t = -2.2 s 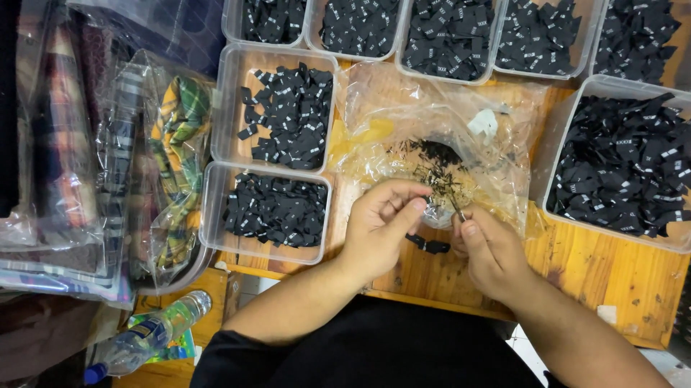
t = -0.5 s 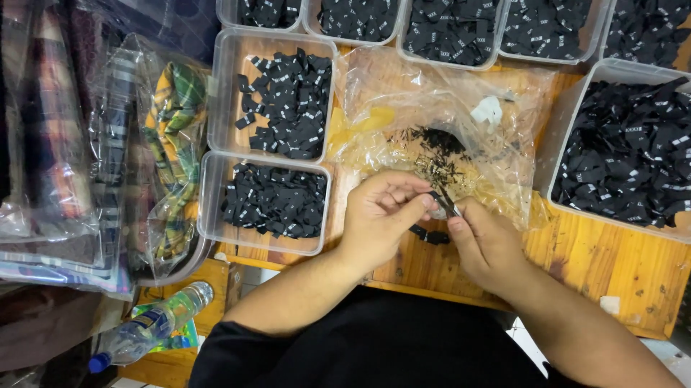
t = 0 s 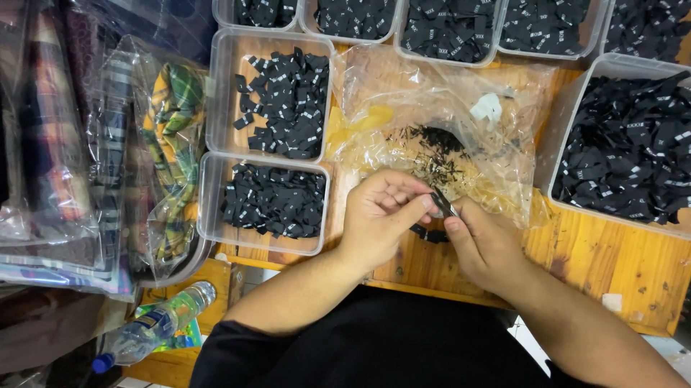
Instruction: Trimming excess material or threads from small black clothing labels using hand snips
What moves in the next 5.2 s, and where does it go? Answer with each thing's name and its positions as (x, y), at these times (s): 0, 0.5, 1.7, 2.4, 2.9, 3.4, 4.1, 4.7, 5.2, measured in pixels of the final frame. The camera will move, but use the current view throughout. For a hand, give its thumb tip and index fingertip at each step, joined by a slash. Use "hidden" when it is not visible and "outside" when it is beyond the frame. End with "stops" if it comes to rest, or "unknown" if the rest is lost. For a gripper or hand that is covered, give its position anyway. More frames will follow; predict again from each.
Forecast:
metal thread snips: (446, 206) (445, 206) (461, 200) (472, 206) (468, 206) (476, 209) (473, 210) (472, 211) (462, 209)
small black clothing label: (419, 231) (419, 231) (419, 231) (419, 231) (419, 231) (421, 232) (436, 207) (434, 190) (437, 192)
left hand: (429, 199)/(426, 187) (432, 202)/(420, 179) (417, 190)/(415, 174) (291, 161)/(302, 160) (344, 191)/(349, 182) (409, 252)/(416, 228) (435, 218)/(434, 216) (436, 196)/(439, 177) (433, 195)/(439, 193)
right hand: (451, 218)/(444, 226) (453, 215)/(445, 228) (470, 209)/(452, 234) (477, 222)/(468, 237) (475, 220)/(467, 235) (481, 217)/(466, 237) (485, 217)/(470, 237) (483, 217)/(467, 237) (469, 218)/(457, 230)

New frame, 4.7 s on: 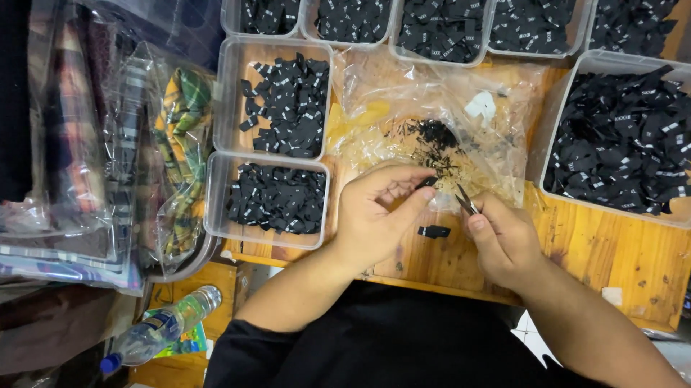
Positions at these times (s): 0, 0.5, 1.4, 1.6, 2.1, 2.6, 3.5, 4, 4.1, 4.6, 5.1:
metal thread snips: (466, 204) (458, 203) (452, 210) (452, 210) (451, 209) (450, 210) (448, 210) (460, 202) stops
small black clothing label: (428, 182) (431, 184) (439, 196) (439, 196) (439, 197) (438, 199) (436, 198) (428, 187) (427, 189) (425, 186) (432, 182)
left hand: (429, 187)/(432, 169) (426, 186)/(432, 184) (436, 196)/(443, 198) (437, 197)/(444, 199) (436, 196)/(446, 200) (433, 197)/(445, 201) (434, 197)/(441, 205) (420, 186)/(440, 171) (417, 185)/(439, 174) (425, 183)/(440, 169) (426, 187)/(422, 179)
right hand: (477, 209)/(463, 230) (464, 212)/(454, 225) (459, 217)/(453, 230) (458, 217)/(453, 230) (459, 218)/(454, 231) (459, 218)/(454, 232) (458, 216)/(455, 231) (471, 210)/(457, 226) stops

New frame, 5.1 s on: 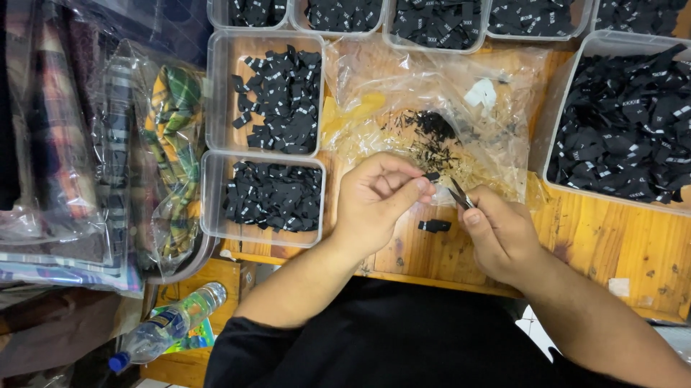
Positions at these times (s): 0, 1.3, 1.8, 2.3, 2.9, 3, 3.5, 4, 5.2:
metal thread snips: (461, 196) (447, 196) (445, 199) stops
small black clothing label: (431, 177) (428, 185) (426, 187) (429, 188) stops
left hand: (424, 182)/(419, 174) (427, 190)/(429, 182) (423, 191)/(425, 185) (427, 193)/(428, 188) (427, 196)/(429, 191) stops
right hand: (470, 205)/(455, 221) (458, 202)/(447, 219) (454, 209)/(448, 222) stops

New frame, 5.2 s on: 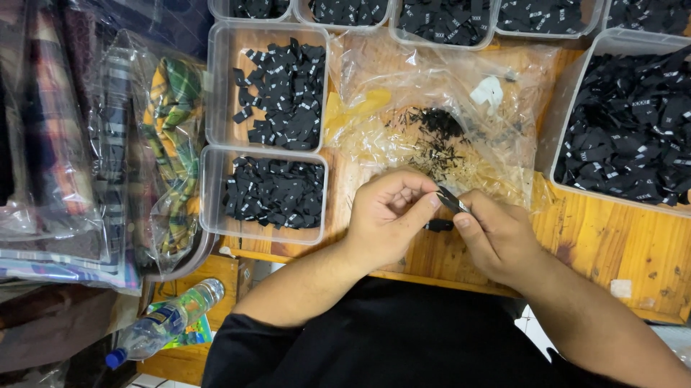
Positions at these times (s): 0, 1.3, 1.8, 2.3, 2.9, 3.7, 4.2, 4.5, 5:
metal thread snips: (452, 202) (451, 205) (450, 203) (465, 197) (471, 199) stops
left hand: (437, 197)/(440, 192) (437, 201)/(436, 200) (437, 199)/(436, 202) (432, 193)/(437, 186) (434, 195)/(440, 180) (292, 146)/(292, 139) (311, 167)/(316, 156) (423, 232)/(426, 220) (435, 237)/(439, 233)
right hand: (461, 208)/(453, 222) (461, 213)/(454, 225) (460, 212)/(454, 222) (476, 205)/(461, 219) (479, 207)/(462, 217) (478, 210)/(468, 218) (480, 210)/(470, 218) (479, 208)/(468, 216) (476, 207)/(465, 214)

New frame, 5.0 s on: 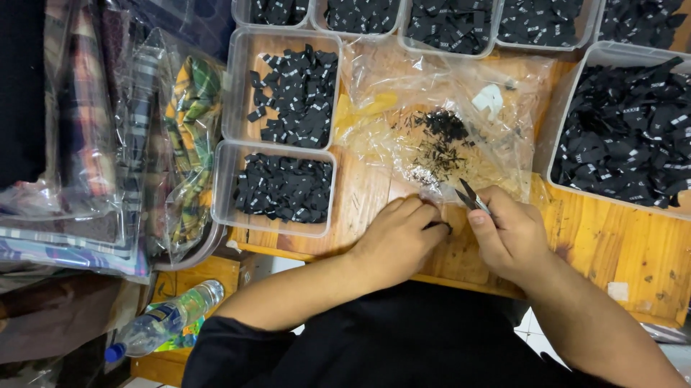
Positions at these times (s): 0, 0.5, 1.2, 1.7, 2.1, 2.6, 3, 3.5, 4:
metal thread snips: (472, 199) (473, 197) (488, 203) (510, 199) (512, 193) (506, 197) (479, 193) (466, 193) (463, 194)
small black clothing label: (441, 225) (445, 223) (450, 200) (468, 202) (468, 196) (465, 196) (456, 187) (453, 187) (450, 187)
left hand: (439, 234)/(442, 230) (444, 222)/(443, 220) (447, 205)/(443, 187) (465, 210)/(461, 180) (473, 219)/(470, 178) (464, 198)/(468, 187) (451, 189)/(454, 179) (448, 185)/(451, 178) (444, 187)/(447, 180)
right hand: (478, 204)/(468, 211) (482, 201)/(471, 211) (477, 211)/(471, 209) (478, 201)/(476, 196) (482, 192)/(480, 188) (474, 197)/(474, 196) (481, 201)/(458, 201) (472, 201)/(459, 207) (468, 203)/(460, 210)

